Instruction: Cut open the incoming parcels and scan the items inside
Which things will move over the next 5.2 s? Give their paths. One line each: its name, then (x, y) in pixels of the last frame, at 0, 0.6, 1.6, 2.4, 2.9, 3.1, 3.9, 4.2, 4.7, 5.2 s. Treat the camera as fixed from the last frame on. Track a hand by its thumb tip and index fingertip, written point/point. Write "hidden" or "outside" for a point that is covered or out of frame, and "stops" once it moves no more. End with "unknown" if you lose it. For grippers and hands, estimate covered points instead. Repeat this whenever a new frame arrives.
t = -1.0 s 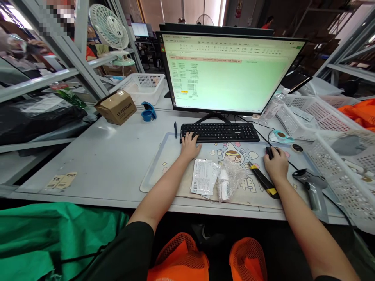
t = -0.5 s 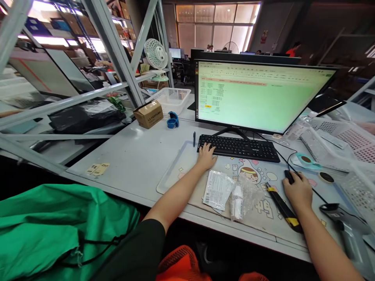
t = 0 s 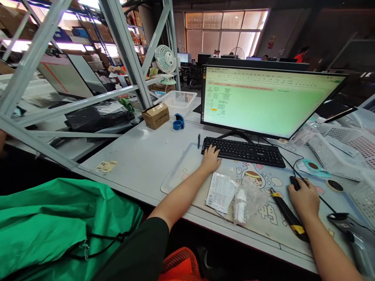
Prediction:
black computer mouse: (296, 184) (296, 184) (295, 185) (298, 185) (300, 185) (299, 184) (303, 188) stops
right hand: (292, 184)/(295, 178) (291, 183)/(296, 176) (292, 185)/(295, 178) (293, 185)/(299, 178) (296, 186)/(302, 178) (295, 185)/(299, 179) (277, 168)/(276, 162) (265, 161)/(266, 159) (249, 150)/(249, 144) (255, 162)/(257, 158)

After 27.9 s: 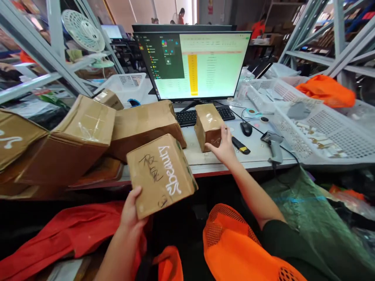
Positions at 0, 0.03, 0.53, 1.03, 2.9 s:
flat Sbeauty cardboard box with black handwriting: (161, 174) (164, 172) (143, 138) (122, 120) (109, 139)
small taped Sbeauty cardboard box: (209, 126) (209, 126) (220, 128) (226, 142) (223, 144)
left hand: (140, 188)/(145, 177) (148, 181)/(151, 171) (125, 144)/(135, 139) (128, 71)/(120, 76) unknown
right hand: (206, 144)/(221, 125) (203, 144)/(219, 126) (230, 134)/(243, 122) (241, 147)/(251, 135) (240, 130)/(242, 124)

